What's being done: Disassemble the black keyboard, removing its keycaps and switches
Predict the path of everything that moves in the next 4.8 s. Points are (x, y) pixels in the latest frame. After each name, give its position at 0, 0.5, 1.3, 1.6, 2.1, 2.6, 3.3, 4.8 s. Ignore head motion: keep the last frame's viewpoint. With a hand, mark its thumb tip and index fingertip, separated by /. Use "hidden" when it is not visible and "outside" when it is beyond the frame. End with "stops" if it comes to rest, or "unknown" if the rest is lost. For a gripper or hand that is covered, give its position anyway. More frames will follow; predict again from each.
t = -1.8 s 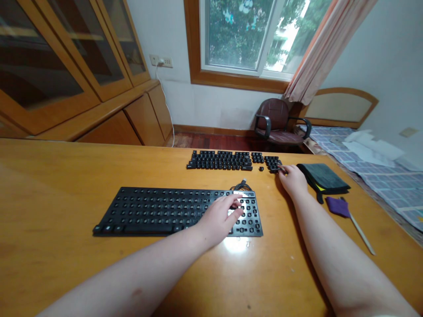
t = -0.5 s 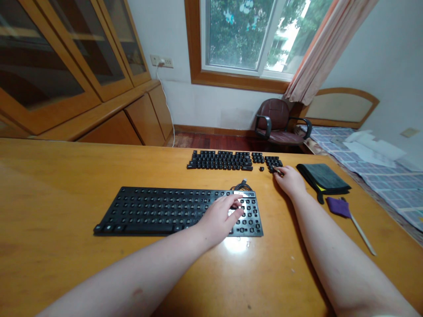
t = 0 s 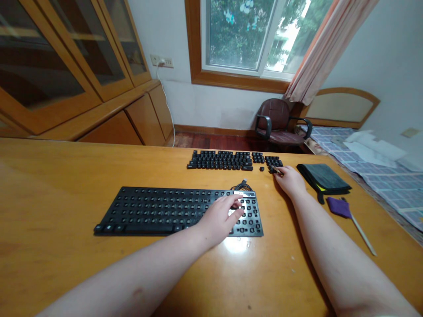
black keyboard: (181, 211) (181, 211) (181, 211) (182, 211) (196, 213) (203, 214) stops
wire keycap puller: (279, 172) (279, 171) (286, 168) (293, 169) (280, 185) (258, 210) (259, 227) (272, 213)
left hand: (242, 210)/(244, 199) (242, 210)/(244, 199) (242, 213)/(245, 200) (236, 244)/(241, 205) (239, 240)/(239, 206) (245, 233)/(247, 221) (249, 236)/(255, 225) (250, 232)/(253, 224)
right hand: (276, 174)/(275, 170) (277, 173)/(276, 169) (284, 170)/(282, 168) (290, 169)/(288, 167) unknown

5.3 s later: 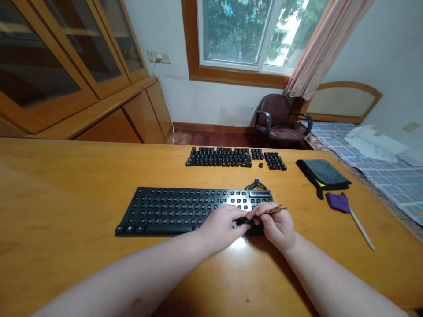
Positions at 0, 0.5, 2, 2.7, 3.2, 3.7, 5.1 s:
wire keycap puller: (266, 214) (262, 207) (264, 207) (265, 205) (264, 215) (252, 212) (269, 167)
small black keycap: (242, 220) (238, 215) (236, 212) (238, 211) (241, 205) (242, 208) (265, 167)
left hand: (249, 227)/(254, 222) (245, 220)/(250, 215) (245, 220)/(242, 208) (245, 216)/(243, 208) (242, 205)/(233, 202) (243, 209)/(237, 198) (243, 202)/(239, 199)
right hand: (263, 216)/(257, 218) (255, 210)/(250, 208) (253, 207)/(247, 213) (254, 207)/(251, 207) (253, 223)/(249, 220) (246, 212)/(241, 204) (265, 168)/(264, 165)

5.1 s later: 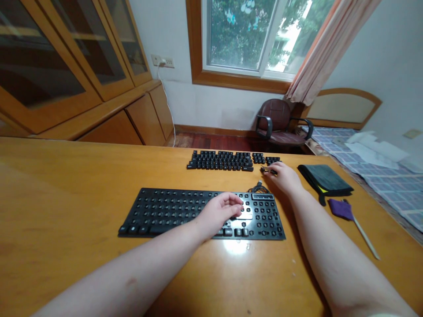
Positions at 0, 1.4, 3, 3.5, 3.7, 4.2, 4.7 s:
wire keycap puller: (270, 172) (268, 169) hidden (258, 213) (253, 216) (260, 239) (275, 217)
small black keycap: (245, 232) (245, 232) (245, 232) hidden hidden hidden (246, 222)
left hand: (245, 208)/(241, 204) (243, 203)/(241, 204) (249, 246)/(251, 227) (246, 239)/(247, 223) (246, 239)/(246, 226) (248, 241)/(252, 238) (248, 229)/(253, 223)

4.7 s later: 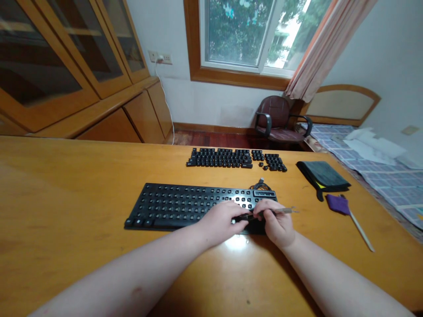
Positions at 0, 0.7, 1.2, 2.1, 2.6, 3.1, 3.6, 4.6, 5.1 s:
wire keycap puller: (273, 212) (266, 217) (269, 215) (275, 161) (266, 169) (266, 167) (270, 168) (259, 209) (252, 222)
small black keycap: (245, 217) (242, 213) (243, 212) (268, 159) (261, 168) stops
left hand: (247, 225)/(252, 218) (241, 217)/(247, 211) (243, 211)/(243, 207) (244, 207)/(242, 198) (245, 205)/(242, 198) (244, 206)/(242, 198) (244, 205)/(242, 198) (245, 239)/(242, 221) (245, 236)/(244, 220)
right hand: (263, 210)/(255, 217) (258, 221)/(246, 219) (266, 218)/(251, 220) (271, 165)/(269, 161) (261, 169)/(261, 168) (263, 168)/(261, 166) (266, 169)/(266, 168) (255, 210)/(256, 218) (242, 225)/(246, 228)

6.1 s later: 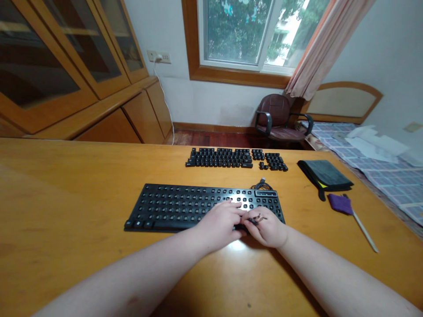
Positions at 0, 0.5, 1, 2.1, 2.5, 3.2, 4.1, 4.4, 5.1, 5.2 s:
wire keycap puller: (254, 220) (257, 212) (266, 211) (269, 218) (270, 225) (253, 225) (261, 166) (262, 166) (266, 163) (282, 159)
small black keycap: hidden hidden (240, 213) (243, 214) (241, 207) (237, 209) (255, 167) stops
left hand: (247, 234)/(250, 228) (247, 233)/(248, 227) (245, 221)/(246, 213) (244, 216)/(246, 213) (241, 204)/(239, 200) (243, 216)/(239, 202) (241, 208)/(239, 195) (241, 208)/(239, 195) (241, 210)/(240, 196) (244, 222)/(245, 205)
right hand: (246, 223)/(244, 227) (249, 214)/(246, 223) (255, 214)/(248, 214) (260, 224)/(248, 219) (258, 228)/(248, 220) (243, 218)/(237, 209) (257, 168)/(257, 165) (257, 168)/(258, 164) (263, 162)/(262, 161) (282, 156)/(273, 158)

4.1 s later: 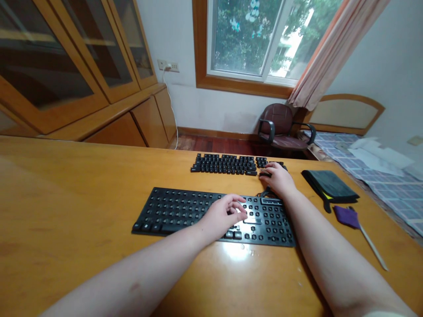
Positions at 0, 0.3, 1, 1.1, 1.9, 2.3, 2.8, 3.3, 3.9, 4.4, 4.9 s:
black keyboard: (214, 216) (214, 216) (214, 216) (214, 216) (219, 219) (220, 219) (221, 220) stops
wire keycap puller: (266, 174) (266, 174) (271, 172) (289, 169) (256, 222) (259, 231) (260, 240) (262, 239) (263, 242) (262, 239) (275, 224)
black modifier keycap: (238, 235) (238, 235) (238, 235) hidden hidden hidden hidden hidden hidden hidden (250, 232)
left hand: (247, 217)/(245, 203) (247, 217)/(245, 203) (247, 218)/(246, 205) (250, 231)/(251, 213) (249, 252)/(250, 220) (248, 247)/(244, 235) (250, 246)/(247, 241) (252, 247)/(248, 242) (252, 248)/(246, 243) (253, 249)/(245, 243) (254, 246)/(256, 230)
right hand: (262, 176)/(261, 173) (262, 176)/(262, 172) (268, 171)/(267, 169) (288, 166)/(279, 167) (250, 225)/(248, 228) (248, 233)/(249, 238) (248, 238)/(248, 244) (251, 237)/(249, 243) (251, 238)/(249, 245) (254, 236)/(250, 242) (269, 219)/(261, 227)

